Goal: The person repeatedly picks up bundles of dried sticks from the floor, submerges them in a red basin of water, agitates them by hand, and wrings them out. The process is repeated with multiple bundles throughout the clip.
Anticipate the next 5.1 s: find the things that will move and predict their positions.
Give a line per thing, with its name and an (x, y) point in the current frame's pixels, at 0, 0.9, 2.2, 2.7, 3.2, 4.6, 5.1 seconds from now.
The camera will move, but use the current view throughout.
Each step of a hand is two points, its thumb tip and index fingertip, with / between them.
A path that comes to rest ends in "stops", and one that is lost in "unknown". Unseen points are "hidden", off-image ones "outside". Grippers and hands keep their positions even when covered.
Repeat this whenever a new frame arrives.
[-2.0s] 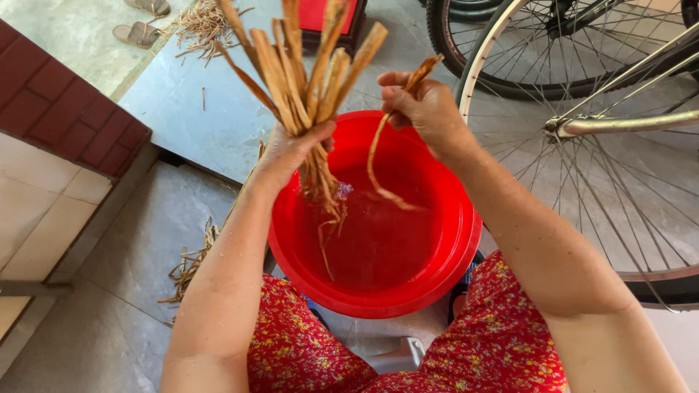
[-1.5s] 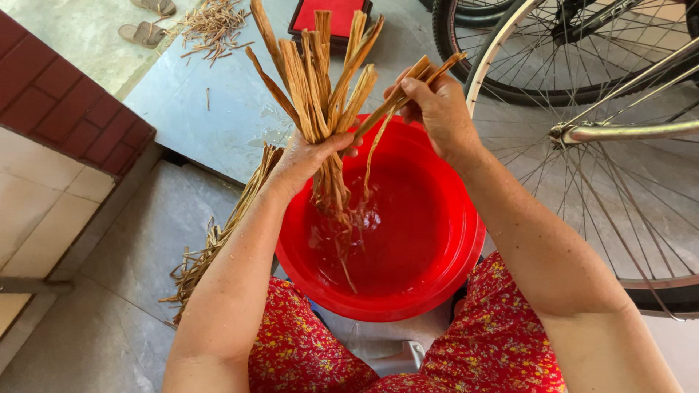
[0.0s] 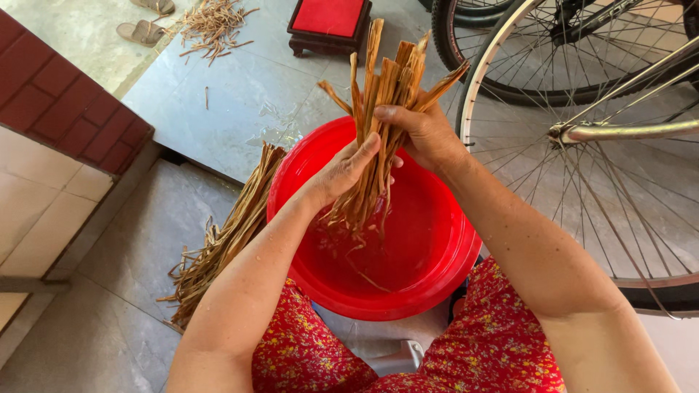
bundle of dried tan stalks: (378, 136) (380, 140) (378, 143) (400, 115) hidden (406, 115) (343, 97)
left hand: (372, 135)/(395, 143) (358, 122)/(370, 115) (397, 171)/(379, 135) (397, 150)/(393, 127) (332, 175)/(321, 143) (415, 152)/(405, 121) (362, 95)/(346, 71)
right hand: (383, 110)/(377, 94) (383, 114)/(372, 89) (366, 134)/(362, 113) (407, 75)/(409, 70) unknown

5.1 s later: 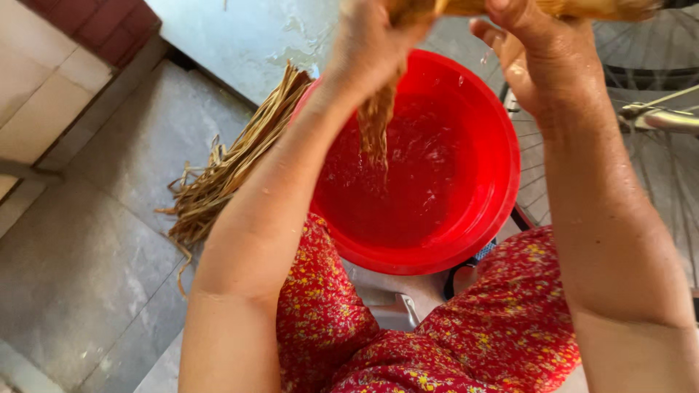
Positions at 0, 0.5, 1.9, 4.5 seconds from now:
bundle of dried tan stalks: (406, 16) (39, 93) (242, 133) hidden
left hand: (426, 21)/outside (106, 27)/outside (253, 154)/(226, 124) (471, 71)/(484, 35)
right hand: (503, 1)/outside (505, 34)/(493, 20) (467, 84)/(456, 78) (548, 103)/(518, 64)

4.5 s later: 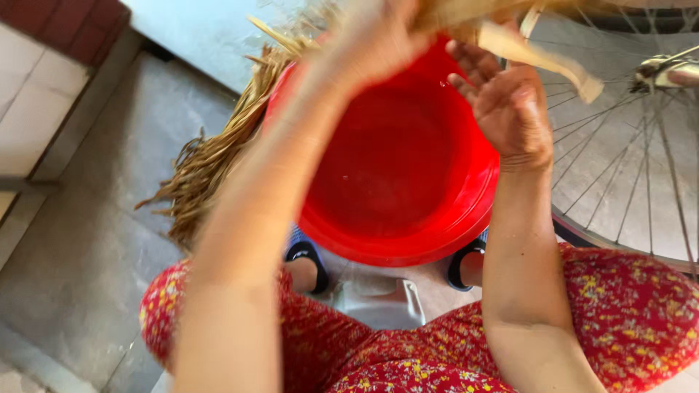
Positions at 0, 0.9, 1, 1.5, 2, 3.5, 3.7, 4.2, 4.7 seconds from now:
bundle of dried tan stalks: (421, 16) (408, 178) (405, 174) (396, 174) (400, 163) (413, 157) (413, 157) (411, 177) (412, 158)
left hand: (439, 49)/(449, 4) (402, 194)/(386, 200) (408, 156)/(398, 166) (396, 132)/(393, 135) (376, 102)/(395, 116) (364, 56)/(364, 52) (236, 33)/(198, 20) (382, 125)/(370, 129) (396, 135)/(395, 140)
right hand: (517, 95)/(483, 45) (420, 153)/(412, 154) (416, 148)/(408, 148) (412, 141)/(410, 145) (418, 119)/(426, 110) (436, 106)/(433, 97) (456, 129)/(458, 124) (423, 148)/(426, 156) (421, 129)/(424, 137)

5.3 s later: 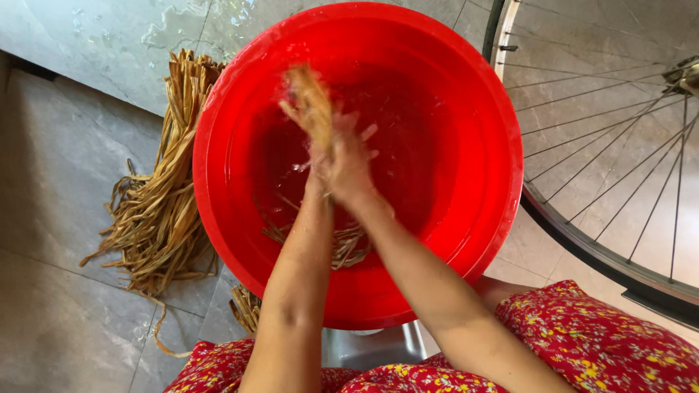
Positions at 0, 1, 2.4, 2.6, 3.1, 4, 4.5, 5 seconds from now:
bundle of dried tan stalks: (328, 158) (368, 176) (374, 180) (387, 176) (376, 169) (335, 160) (336, 158) (311, 149)
left hand: (321, 130)/(349, 111) (334, 144)/(357, 140) (352, 137)/(357, 138) (348, 152)/(345, 166) (358, 148)/(372, 148) (335, 127)/(337, 129) (353, 146)/(355, 152) (332, 137)/(353, 138)
right hand: (325, 146)/(336, 128) (362, 137)/(358, 139) (361, 173)/(363, 171) (410, 150)/(414, 162) (380, 143)/(375, 149) (344, 207)/(335, 195) (362, 191)/(357, 194) (321, 183)/(326, 177)

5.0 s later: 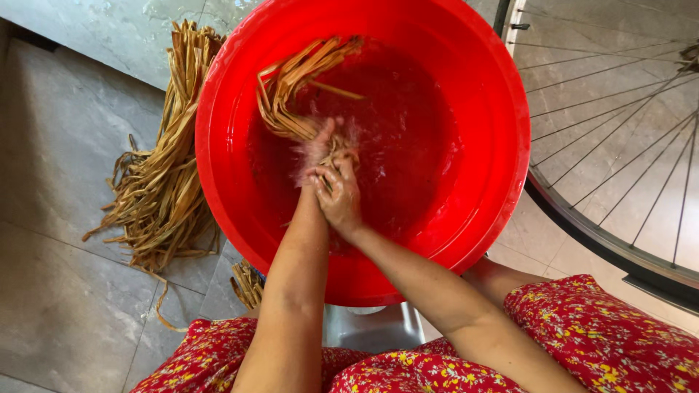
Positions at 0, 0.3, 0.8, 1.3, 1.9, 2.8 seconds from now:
bundle of dried tan stalks: (311, 133) (328, 140) (325, 134) (310, 143) (299, 146) (301, 135)
left hand: (333, 120)/(355, 121) (357, 126)/(373, 126) (339, 116)/(353, 113) (336, 135)/(340, 128) (315, 136)/(319, 150) (327, 140)/(337, 144)
right hand: (322, 169)/(326, 162) (364, 121)/(372, 121) (417, 104)/(426, 103) (331, 164)/(339, 157) (358, 163)/(363, 160) (308, 172)/(317, 165)

